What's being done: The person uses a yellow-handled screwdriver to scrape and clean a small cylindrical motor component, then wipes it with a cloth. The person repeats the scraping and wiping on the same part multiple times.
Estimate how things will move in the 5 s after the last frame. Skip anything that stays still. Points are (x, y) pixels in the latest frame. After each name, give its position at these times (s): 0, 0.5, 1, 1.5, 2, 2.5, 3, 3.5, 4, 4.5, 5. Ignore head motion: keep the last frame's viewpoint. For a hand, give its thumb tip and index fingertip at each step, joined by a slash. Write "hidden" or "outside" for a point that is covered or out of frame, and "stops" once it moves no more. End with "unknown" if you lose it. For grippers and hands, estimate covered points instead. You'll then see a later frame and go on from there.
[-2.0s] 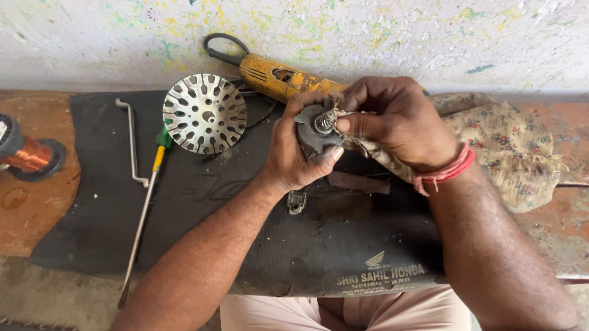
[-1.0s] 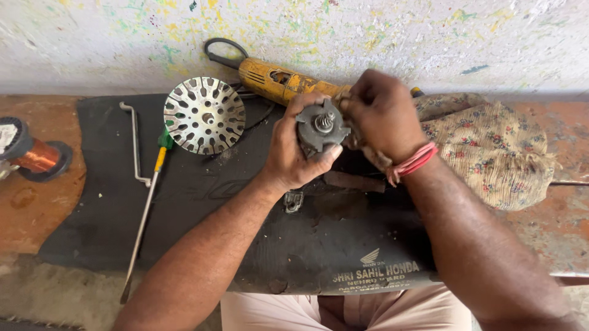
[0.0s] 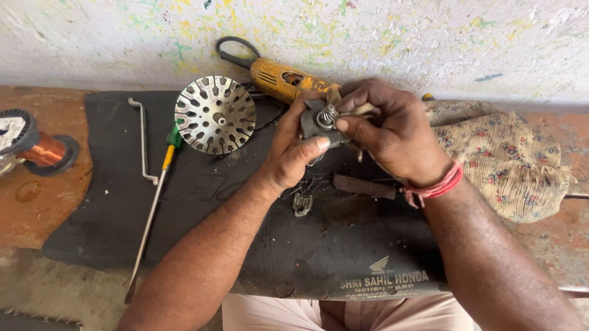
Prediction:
metal motor armature with pinion gear: (321, 125) (334, 128) (327, 128) (327, 125) (336, 131) (332, 126) (326, 126) (319, 116) (320, 117) (335, 122) (317, 120)
dirty beige floral cloth: (479, 154) (485, 155) (494, 151) (483, 153) (485, 155) (484, 156) (495, 153) (489, 151) (475, 151) (479, 154) (491, 150)
left hand: (323, 143)/(330, 99) (339, 147)/(343, 105) (328, 147)/(334, 108) (327, 145)/(334, 104) (337, 147)/(341, 113) (335, 145)/(339, 103) (325, 147)/(334, 105) (327, 135)/(321, 88) (335, 137)/(324, 90) (351, 143)/(337, 96) (327, 138)/(318, 92)
right hand: (339, 124)/(343, 116) (351, 102)/(362, 103) (391, 74)/(390, 79) (345, 123)/(348, 117) (367, 75)/(370, 80) (349, 108)/(356, 108) (388, 67)/(392, 72) (372, 94)/(368, 103) (342, 119)/(343, 100) (353, 104)/(358, 104) (395, 76)/(391, 57)

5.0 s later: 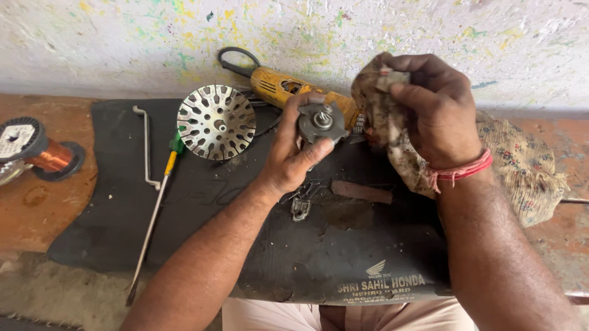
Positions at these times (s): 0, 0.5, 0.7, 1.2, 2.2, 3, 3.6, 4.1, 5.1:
metal motor armature with pinion gear: (320, 126) (321, 125) (327, 128) (326, 127) (334, 127) (327, 127) (330, 125) (323, 128) (302, 114)
dirty beige floral cloth: (492, 158) (479, 158) (479, 161) (488, 165) (477, 161) (486, 161) (477, 162) (500, 162) (448, 172)
left hand: (330, 144)/(321, 99) (334, 146)/(327, 98) (338, 147)/(332, 101) (331, 145)/(329, 102) (344, 146)/(338, 103) (335, 146)/(332, 101) (339, 143)/(333, 99) (324, 145)/(328, 102) (311, 119)/(295, 84)
right hand: (397, 84)/(393, 65) (345, 126)/(352, 122) (348, 123)/(359, 120) (361, 114)/(368, 110) (357, 100)/(360, 101) (354, 130)/(354, 115) (356, 117)/(370, 119) (416, 65)/(418, 68) (406, 137)/(413, 129)

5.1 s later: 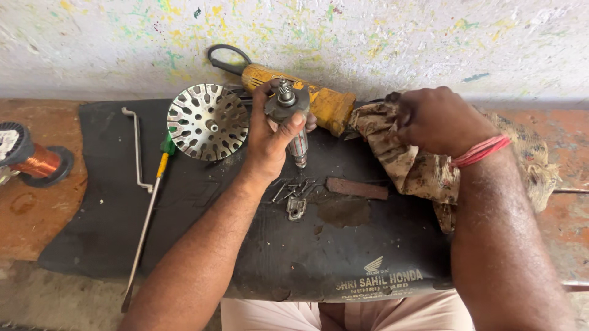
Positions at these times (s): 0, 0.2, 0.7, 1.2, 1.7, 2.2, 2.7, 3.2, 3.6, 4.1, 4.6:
metal motor armature with pinion gear: (290, 112) (292, 112) (292, 114) (307, 124) (310, 124) (326, 130) (331, 129) (329, 131) (326, 131) (327, 130) (317, 125)
dirty beige floral cloth: (437, 165) (429, 146) (429, 158) (435, 106) (438, 144) (461, 140) (453, 145) (454, 139) (460, 143) (455, 148) (473, 146)
left hand: (299, 117)/(282, 83) (302, 119)/(285, 83) (306, 126)/(288, 84) (323, 147)/(309, 94) (326, 144)/(315, 94) (342, 153)/(327, 103) (346, 151)/(332, 104) (340, 153)/(328, 108) (341, 153)/(327, 107) (342, 150)/(328, 105) (322, 148)/(320, 106)
right hand: (395, 132)/(402, 124) (429, 67)/(430, 66) (411, 139)/(448, 137) (461, 61)/(456, 80) (329, 131)/(329, 126) (344, 134)/(341, 118) (348, 114)/(350, 112) (377, 66)/(379, 70) (345, 127)/(347, 117) (341, 107)/(355, 110) (384, 79)/(390, 80)

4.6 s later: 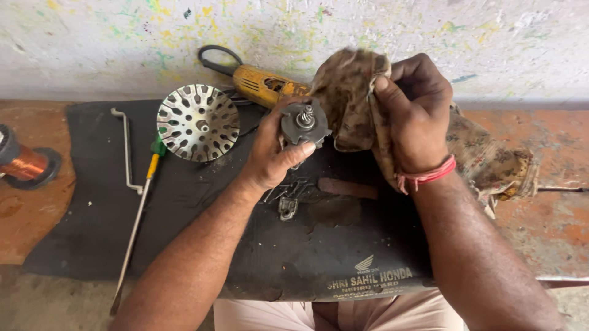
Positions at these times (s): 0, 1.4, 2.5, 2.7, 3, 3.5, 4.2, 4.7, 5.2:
metal motor armature with pinion gear: (304, 126) (306, 127) (309, 127) (310, 126) (311, 127) (317, 126) (294, 125) (298, 124) (309, 126)
dirty beige floral cloth: (456, 147) (437, 142) (439, 145) (429, 145) (435, 141) (431, 146) (424, 147) (436, 142) (431, 148)
left hand: (309, 150)/(307, 107) (305, 136)/(307, 101) (311, 136)/(311, 100) (315, 136)/(311, 99) (317, 139)/(311, 98) (319, 136)/(317, 101) (298, 152)/(292, 88) (300, 136)/(296, 97) (315, 139)/(309, 96)
right hand: (369, 80)/(375, 81) (343, 110)/(345, 104) (326, 125)/(330, 114) (330, 104)/(342, 107) (359, 77)/(361, 82) (331, 108)/(341, 109) (335, 114)/(338, 114) (364, 90)/(361, 88) (328, 126)/(336, 123)

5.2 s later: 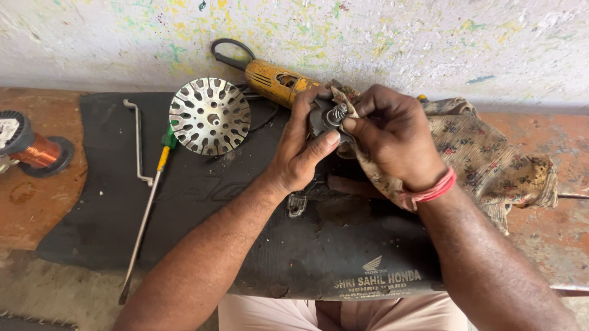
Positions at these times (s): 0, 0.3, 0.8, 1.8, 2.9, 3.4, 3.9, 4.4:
metal motor armature with pinion gear: (328, 122) (337, 124) (334, 128) (316, 119) (324, 119) (317, 119) (312, 119) (312, 116)
dirty beige floral cloth: (456, 150) (452, 152) (471, 150) (451, 147) (450, 151) (414, 120) (421, 152) (443, 145)
left hand: (334, 136)/(329, 91) (344, 138)/(336, 94) (332, 142)/(334, 99) (318, 125)/(322, 89) (324, 129)/(329, 96) (313, 127)/(319, 91) (310, 127)/(316, 89) (317, 128)/(321, 90)
right hand: (347, 123)/(356, 121) (359, 100)/(367, 106) (399, 72)/(399, 77) (344, 125)/(348, 117) (346, 87)/(352, 106) (441, 56)/(430, 41) (405, 115)/(419, 115) (343, 129)/(344, 123)

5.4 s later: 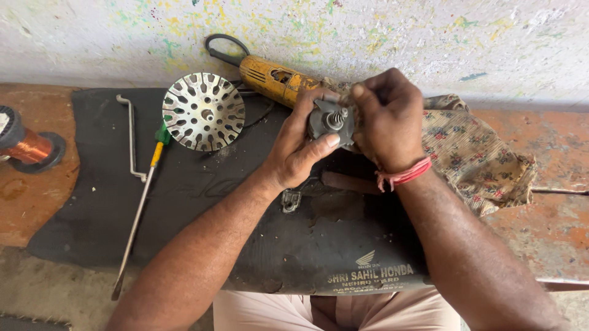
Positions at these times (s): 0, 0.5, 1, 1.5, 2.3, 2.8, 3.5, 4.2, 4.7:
metal motor armature with pinion gear: (330, 126) (324, 123) (330, 124) (320, 114) (336, 122) (338, 122) (332, 116) (329, 116) (318, 117)
dirty beige floral cloth: (444, 147) (449, 142) (442, 145) (466, 143) (464, 144) (462, 144) (460, 146) (456, 146) (453, 144)
left hand: (334, 140)/(333, 95) (329, 139)/(326, 96) (336, 140)/(331, 96) (332, 132)/(319, 88) (357, 146)/(335, 93) (354, 144)/(333, 94) (353, 140)/(333, 91) (349, 137)/(324, 87) (342, 142)/(320, 90)
right hand: (361, 85)/(365, 89) (341, 122)/(344, 103) (346, 97)/(356, 102) (394, 66)/(391, 75) (358, 119)/(357, 105) (355, 110)/(359, 106) (357, 117)/(357, 110) (357, 122)/(350, 113) (359, 113)/(355, 117)

